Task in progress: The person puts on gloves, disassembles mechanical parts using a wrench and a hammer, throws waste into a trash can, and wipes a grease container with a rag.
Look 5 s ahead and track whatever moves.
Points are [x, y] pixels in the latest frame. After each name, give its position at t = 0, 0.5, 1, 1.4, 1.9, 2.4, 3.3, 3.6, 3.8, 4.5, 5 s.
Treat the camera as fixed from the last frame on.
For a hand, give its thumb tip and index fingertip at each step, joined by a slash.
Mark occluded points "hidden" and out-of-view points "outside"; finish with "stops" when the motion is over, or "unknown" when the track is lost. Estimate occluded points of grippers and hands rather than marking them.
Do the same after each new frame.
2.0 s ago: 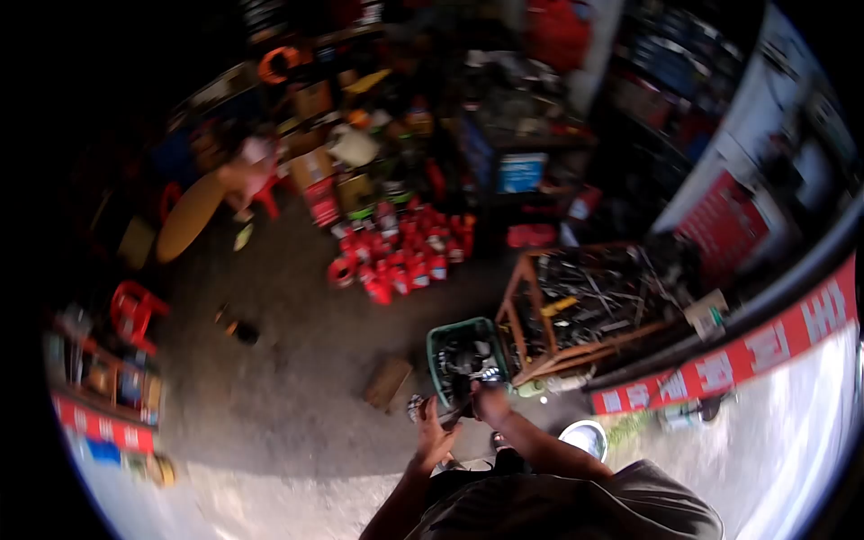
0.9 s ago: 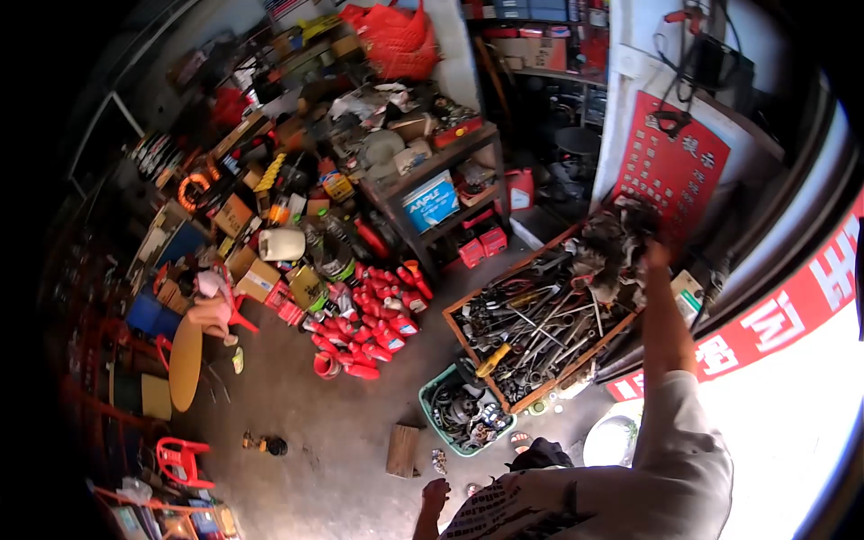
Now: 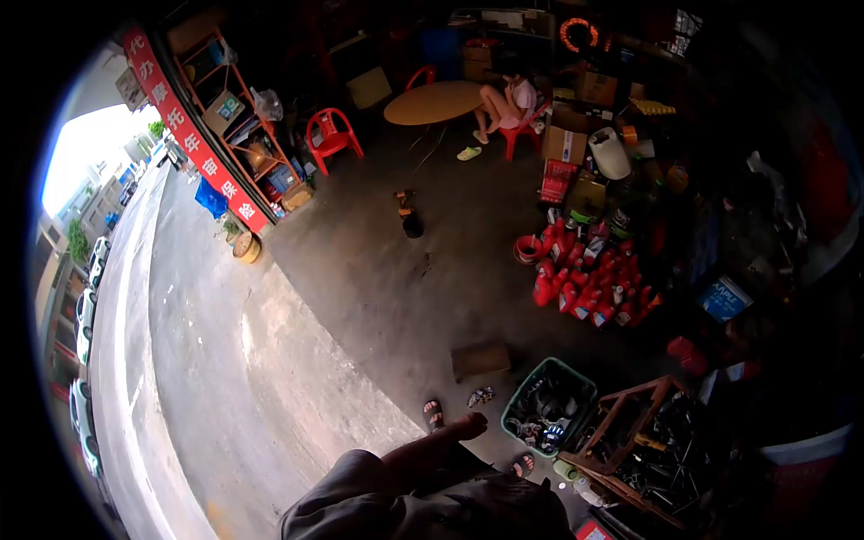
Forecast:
black round grease container: [413, 227] [413, 227] [413, 227] [413, 227] [413, 227] [413, 227] [433, 234] [433, 236] [433, 236] [426, 234] [426, 222]
left hand: [482, 431]/[483, 427] [369, 373]/[370, 373] [341, 356]/[342, 359] [335, 255]/[337, 258] [346, 213]/[347, 215] [394, 196]/[395, 198] [429, 216]/[427, 218] [427, 218]/[425, 221] [426, 219]/[425, 222] [422, 218]/[422, 221] [416, 210]/[414, 214]
right hand: [725, 520]/[727, 522] [545, 394]/[546, 396] [455, 314]/[456, 319] [428, 221]/[427, 224] [436, 219]/[435, 222] [430, 192]/[430, 197] [440, 221]/[443, 223] [439, 222]/[443, 224] [437, 222]/[442, 224] [428, 217]/[432, 222] [430, 206]/[431, 214]

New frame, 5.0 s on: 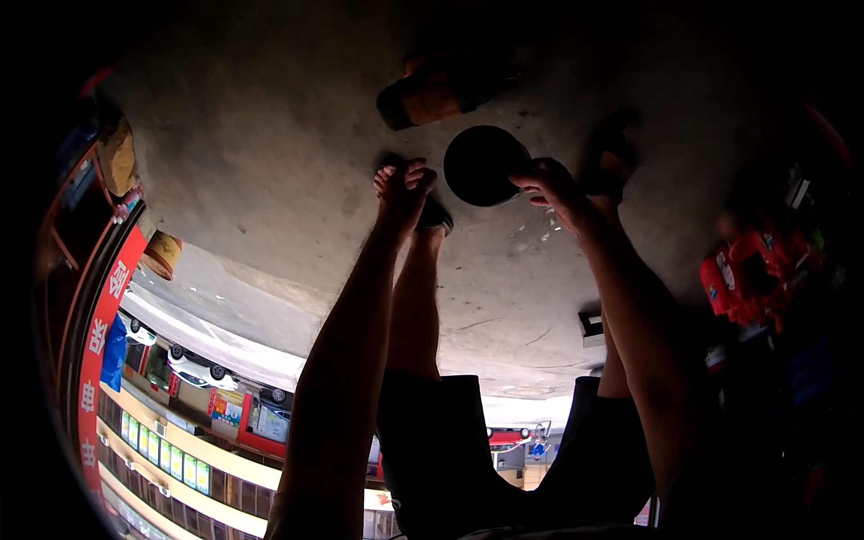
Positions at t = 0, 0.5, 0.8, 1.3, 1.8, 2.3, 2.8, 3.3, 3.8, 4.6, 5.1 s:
black round grease container: [485, 165] [529, 268] [483, 314] [233, 345] [611, 486] [670, 471] [661, 417] [643, 396] [662, 452] [671, 504] [666, 516]
small dirty patterned rag: hidden hidden hidden hidden [645, 309] [645, 309] [645, 309] [638, 333] [660, 469] [673, 501] [675, 504]
left hand: [433, 173]/[423, 161] [505, 295]/[500, 257] [427, 444]/[434, 393] [216, 512]/[201, 462] outside/[592, 529] [666, 503]/[672, 489] [669, 446]/[672, 434] [656, 419]/[659, 409] [663, 476]/[668, 471] [661, 523]/[669, 517] [657, 532]/[662, 529]
right hand: [510, 175]/[515, 177] [591, 289]/[572, 249] [702, 364]/[698, 320] [492, 489]/[488, 490] [529, 476]/[525, 474] [576, 464]/[576, 459] [632, 412]/[632, 407] [640, 352]/[643, 347] [656, 487]/[659, 485] [664, 523]/[664, 524] [664, 529]/[664, 529]

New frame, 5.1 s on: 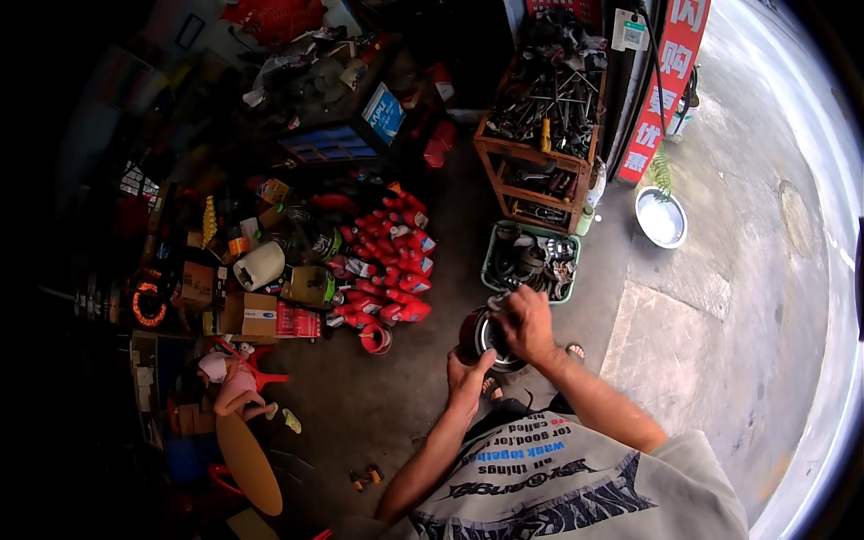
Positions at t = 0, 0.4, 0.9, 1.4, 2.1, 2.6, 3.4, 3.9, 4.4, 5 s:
small dirty patterned rag: [499, 305] [507, 315] [489, 343] [510, 314] [500, 316] [533, 334] [505, 302] [511, 308] [486, 313] [534, 299]
left hand: [494, 352]/[486, 345] [488, 355]/[488, 350] [476, 359]/[475, 353] [481, 364]/[480, 361] [489, 372]/[452, 349] [480, 361]/[470, 353] [474, 358]/[471, 341] [478, 360]/[471, 339] [481, 364]/[478, 347] [481, 359]/[468, 334]
right hand: [498, 319]/[505, 310] [506, 330]/[513, 323] [495, 363]/[495, 355] [515, 339]/[514, 330] [510, 328]/[506, 317] [527, 339]/[528, 338] [514, 317]/[516, 309] [522, 335]/[521, 323] [505, 333]/[503, 324] [537, 319]/[537, 308]

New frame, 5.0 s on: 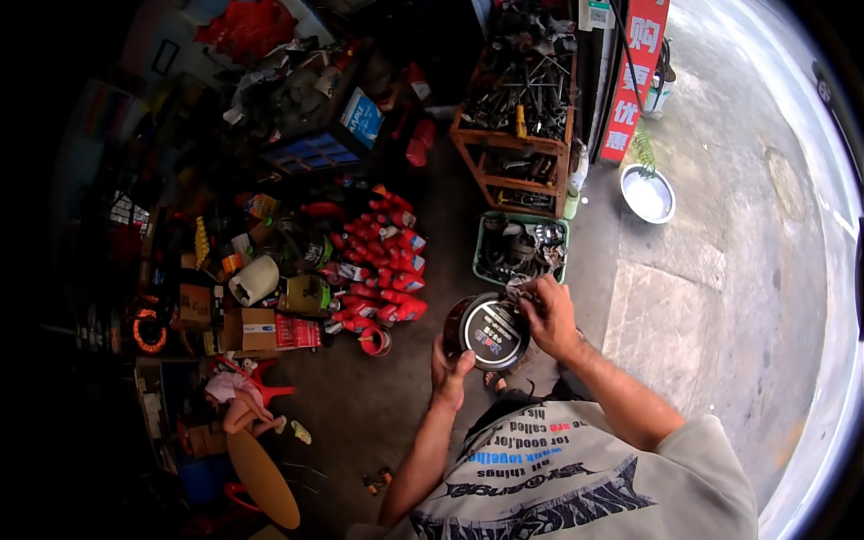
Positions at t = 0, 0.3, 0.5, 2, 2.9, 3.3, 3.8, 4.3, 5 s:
black round grease container: [487, 332] [486, 336] [483, 330] [464, 320] [445, 317] [455, 338] [472, 341] [465, 344] [463, 344]
small dirty patterned rag: [521, 289] [476, 302] [499, 287] [467, 265] [469, 347] [505, 295] [486, 293] [480, 300] hidden
left hand: [471, 354]/[458, 330] [481, 358]/[457, 323] [458, 348]/[458, 328] [418, 343]/[455, 311] [399, 340]/[429, 307] [410, 372]/[420, 318] [482, 383]/[432, 328] [474, 382]/[428, 335] [452, 376]/[427, 336]
right hand: [523, 309]/[522, 298] [495, 309]/[498, 302] [506, 299]/[510, 292] [477, 282]/[480, 272] [487, 361]/[481, 351] [509, 304]/[511, 304] [502, 308]/[496, 304] [496, 318]/[486, 303] [504, 312]/[490, 308]

